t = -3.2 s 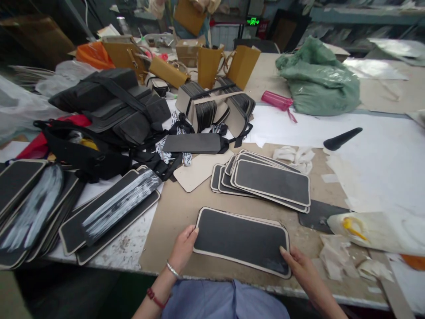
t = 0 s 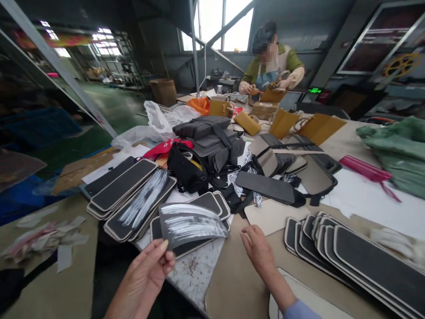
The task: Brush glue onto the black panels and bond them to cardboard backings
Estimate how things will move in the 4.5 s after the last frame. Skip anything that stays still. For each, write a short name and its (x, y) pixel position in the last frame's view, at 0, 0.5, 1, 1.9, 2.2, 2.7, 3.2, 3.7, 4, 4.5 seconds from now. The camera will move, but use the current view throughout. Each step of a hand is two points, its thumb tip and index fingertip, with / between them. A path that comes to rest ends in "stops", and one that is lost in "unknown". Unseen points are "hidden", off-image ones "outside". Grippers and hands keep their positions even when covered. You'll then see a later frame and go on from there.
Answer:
black panel with glue-streaked side: (194, 223) (217, 251) (243, 254) outside outside outside outside outside outside outside
left hand: (171, 246)/(167, 245) (195, 258)/(187, 259) (229, 273)/(219, 279) (309, 301)/(294, 314) (305, 298)/(295, 307) (299, 292)/(292, 298) (292, 292)/(286, 292) (285, 288)/(277, 284) (281, 287)/(276, 284) (274, 286)/(273, 282)
right hand: (242, 236)/(239, 234) outside/(247, 285) (296, 310)/(290, 311) outside outside outside outside outside outside outside

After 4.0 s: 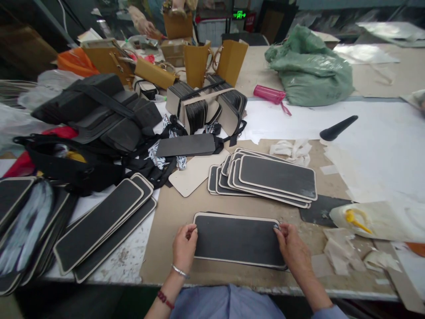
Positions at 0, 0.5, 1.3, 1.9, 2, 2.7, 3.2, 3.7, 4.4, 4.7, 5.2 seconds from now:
beige backing with one black face: (238, 240) (238, 240) (238, 240) (238, 240) (238, 240) (238, 240) (238, 240) (238, 239) (231, 242) (236, 239) (238, 229)
left hand: (196, 229)/(196, 227) (193, 231)/(195, 227) (196, 220)/(195, 219) (194, 217)/(194, 221) (194, 217)/(194, 221) (224, 232)/(222, 214) (224, 232)/(221, 213) (225, 232)/(221, 213) (194, 237)/(196, 221) (224, 231)/(225, 215) (225, 231)/(224, 211)
right hand: (277, 230)/(280, 229) (276, 228)/(280, 228) (276, 229)/(279, 229) (275, 228)/(279, 228) (275, 229)/(279, 228) (276, 229)/(279, 227) (271, 224)/(278, 225) (293, 230)/(292, 230) (264, 239)/(274, 222) (251, 235)/(260, 216) (250, 232)/(259, 212)

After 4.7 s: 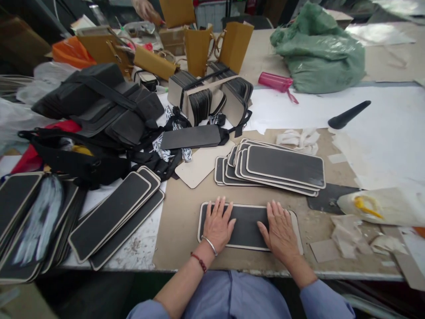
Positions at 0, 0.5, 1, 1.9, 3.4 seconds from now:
black panel with glue-streaked side: (247, 226) (248, 211) (244, 212) (248, 227) (235, 226)
beige backing with one black face: (247, 226) (247, 224) (244, 222) (248, 225) (232, 225)
left hand: (233, 220)/(233, 204) (233, 220)/(231, 201) (221, 214)/(217, 196) (203, 221)/(201, 216) (197, 227)/(195, 226)
right hand: (260, 223)/(268, 204) (258, 220)/(267, 201) (258, 220)/(266, 201) (216, 224)/(217, 207) (273, 230)/(270, 214)

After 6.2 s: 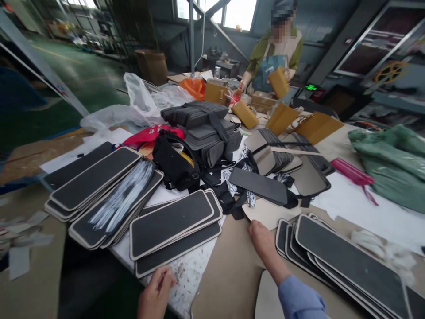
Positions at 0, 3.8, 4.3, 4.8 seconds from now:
black panel with glue-streaked side: (120, 199) (182, 256) outside outside
beige cardboard backing: (272, 214) outside stops
right hand: (253, 225)/(252, 228) (264, 280)/(264, 252) outside outside

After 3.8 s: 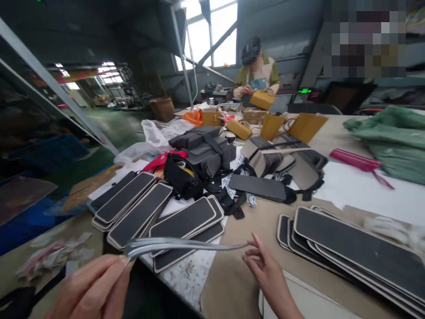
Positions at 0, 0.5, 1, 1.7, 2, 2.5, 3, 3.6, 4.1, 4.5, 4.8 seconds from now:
black panel with glue-streaked side: (186, 245) (267, 293) outside outside outside outside outside outside outside outside outside
beige cardboard backing: (305, 301) (305, 301) (305, 301) (305, 301) (305, 301) outside outside outside outside outside outside
right hand: (247, 254)/(251, 235) outside outside outside outside outside outside outside outside outside outside

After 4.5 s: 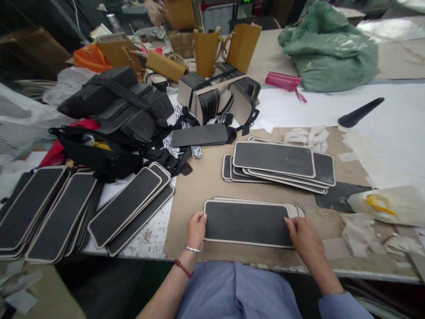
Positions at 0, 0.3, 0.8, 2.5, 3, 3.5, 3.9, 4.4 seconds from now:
black panel with glue-streaked side: (247, 222) (246, 222) (246, 222) hidden hidden (253, 213) (252, 223) (253, 225)
beige cardboard backing: (247, 222) (254, 220) (260, 219) hidden hidden (315, 185) (259, 211) (273, 229)

